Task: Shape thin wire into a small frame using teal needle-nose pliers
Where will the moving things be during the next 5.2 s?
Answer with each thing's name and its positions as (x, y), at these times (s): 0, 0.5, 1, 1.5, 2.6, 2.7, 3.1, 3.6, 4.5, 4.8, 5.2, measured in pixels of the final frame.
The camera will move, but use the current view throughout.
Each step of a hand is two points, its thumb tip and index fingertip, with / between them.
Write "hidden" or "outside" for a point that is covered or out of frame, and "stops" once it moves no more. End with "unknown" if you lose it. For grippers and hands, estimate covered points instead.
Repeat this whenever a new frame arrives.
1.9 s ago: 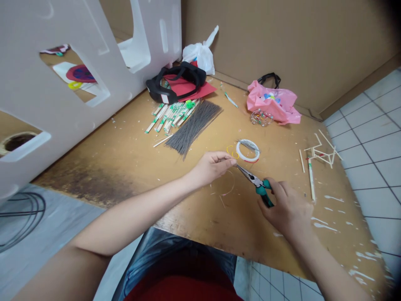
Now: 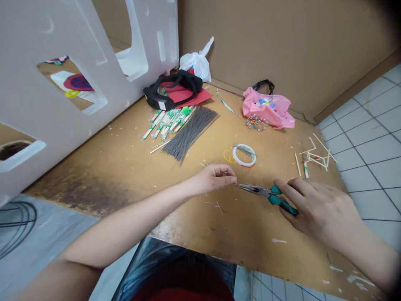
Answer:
teal needle-nose pliers: (269, 194) (269, 199) (260, 193) (254, 189) (255, 182) stops
thin wire loop with bead: (236, 184) (236, 187) (241, 192) (225, 189) (230, 193) (233, 196) (234, 188) (236, 195) (233, 194) (233, 196) (233, 197)
left hand: (241, 180)/(234, 182) (240, 183)/(235, 186) (238, 188)/(234, 193) (233, 165)/(232, 172) (235, 169)/(235, 177) (238, 173)/(237, 181) (237, 170)/(236, 177) (236, 183)/(238, 188) (239, 176)/(237, 181) (240, 179)/(238, 183) (240, 180)/(239, 184)
right hand: (279, 198)/(278, 187) (285, 207)/(276, 199) unknown

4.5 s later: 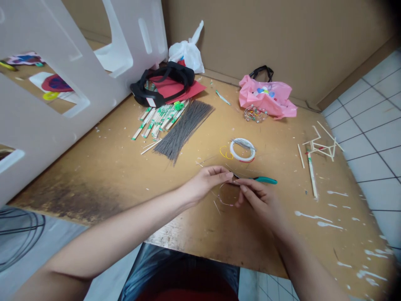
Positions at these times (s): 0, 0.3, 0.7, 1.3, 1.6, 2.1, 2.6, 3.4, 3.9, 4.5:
teal needle-nose pliers: (249, 180) (249, 180) (249, 180) (249, 180) (249, 180) (249, 180) (247, 186) (278, 202) (269, 199) (269, 200)
thin wire loop with bead: (229, 193) (230, 196) (229, 197) (225, 189) (225, 192) (225, 193) (218, 195) (221, 191) (224, 200) (224, 202)
left hand: (235, 174)/(232, 180) (235, 178)/(233, 182) (235, 179)/(235, 183) (229, 168)/(227, 175) (233, 175)/(229, 182) (232, 173)/(229, 180) (228, 171)/(225, 178) (229, 172)/(225, 179) (231, 185)/(230, 191) (228, 181)/(229, 190)
right hand: (242, 186)/(233, 181) (241, 186)/(233, 182) (240, 187)/(234, 185) (239, 190)/(232, 185) (236, 193)/(233, 191) (239, 192)/(237, 190) (252, 200)/(255, 176) (291, 209)/(273, 188) (283, 205)/(262, 187) (282, 206)/(264, 188)

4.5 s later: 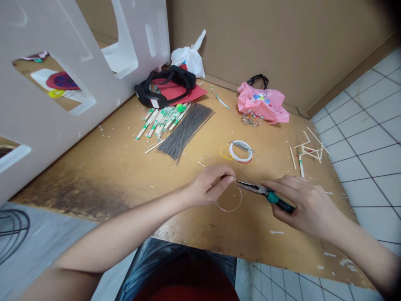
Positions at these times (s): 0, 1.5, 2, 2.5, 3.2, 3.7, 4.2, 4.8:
teal needle-nose pliers: (268, 193) (268, 196) (266, 185) (262, 189) (260, 187) (262, 185) (266, 187) (264, 189)
thin wire loop with bead: (229, 196) (233, 188) (244, 181) (243, 185) (238, 182) (238, 182) (244, 184) (243, 185)
left hand: (232, 178)/(233, 185) (229, 175)/(232, 179) (233, 185)/(243, 188) (237, 180)/(235, 181) (232, 167)/(229, 169) (234, 170)/(229, 173) (234, 188)/(234, 189) (236, 190)/(231, 192)
right hand: (278, 201)/(262, 185) (271, 207)/(258, 191) (258, 191)/(251, 178) (252, 193)/(247, 184) (251, 190)/(246, 181) (257, 189)/(250, 180) stops

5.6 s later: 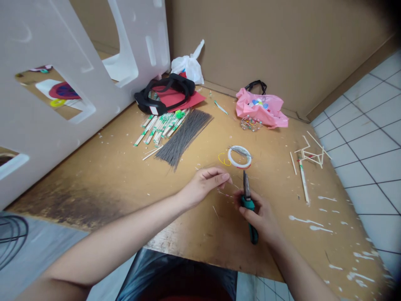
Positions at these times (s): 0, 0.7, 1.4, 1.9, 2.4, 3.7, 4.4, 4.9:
teal needle-nose pliers: (248, 204) (260, 204) (260, 202) (255, 201) (253, 202) (260, 203) (258, 207) (257, 211)
left hand: (229, 176)/(230, 182) (222, 169)/(219, 180) (232, 180)/(230, 187) (227, 172)/(227, 178) (226, 170)/(226, 176) (228, 173)/(228, 181) stops
right hand: (240, 207)/(236, 197) (250, 208)/(249, 191) (262, 208)/(265, 204) (258, 205)/(262, 203) (257, 208)/(261, 206) (265, 210)/(263, 207) (262, 215)/(262, 213) (261, 221)/(260, 222)

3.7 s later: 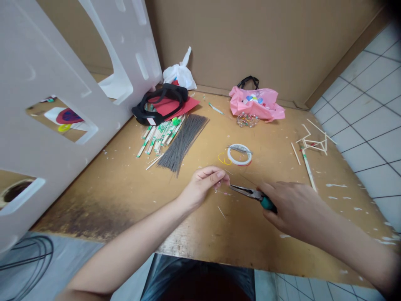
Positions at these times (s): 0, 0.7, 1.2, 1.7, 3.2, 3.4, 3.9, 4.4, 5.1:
teal needle-nose pliers: (262, 198) (261, 202) (260, 206) (262, 195) (252, 184) stops
thin wire loop with bead: (224, 188) (224, 188) (224, 190) (224, 183) (235, 180) (240, 178) stops
left hand: (225, 172)/(227, 179) (225, 173)/(228, 180) (225, 173)/(227, 180) (221, 166)/(223, 171) (228, 173)/(228, 168) (229, 173)/(228, 167) (226, 170)/(225, 168) (228, 173)/(227, 170) (230, 178)/(229, 176)
right hand: (267, 204)/(266, 201) (265, 209)/(265, 208) (266, 216)/(265, 217) (267, 203)/(258, 199) (240, 189)/(238, 196) (242, 186)/(241, 192) (246, 181)/(243, 187) (245, 185)/(241, 186) (240, 189)/(239, 191)

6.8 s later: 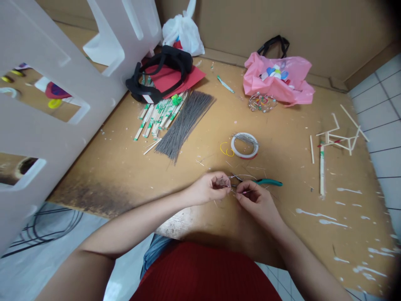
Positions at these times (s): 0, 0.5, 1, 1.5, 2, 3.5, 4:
thin wire loop with bead: (232, 186) (234, 186) (242, 181) (241, 178) (240, 179) (232, 189) (231, 192)
left hand: (234, 192)/(228, 190) (234, 191)/(231, 189) (231, 185)/(229, 186) (229, 180)/(228, 181) (231, 184)/(229, 185) (230, 187)/(226, 189) (230, 188)/(227, 182)
right hand: (234, 195)/(239, 194) (234, 192)/(233, 194) (237, 189)/(237, 188) (238, 190)/(234, 188) (233, 192)/(235, 190) (237, 188)/(234, 187) (240, 186)/(237, 182)

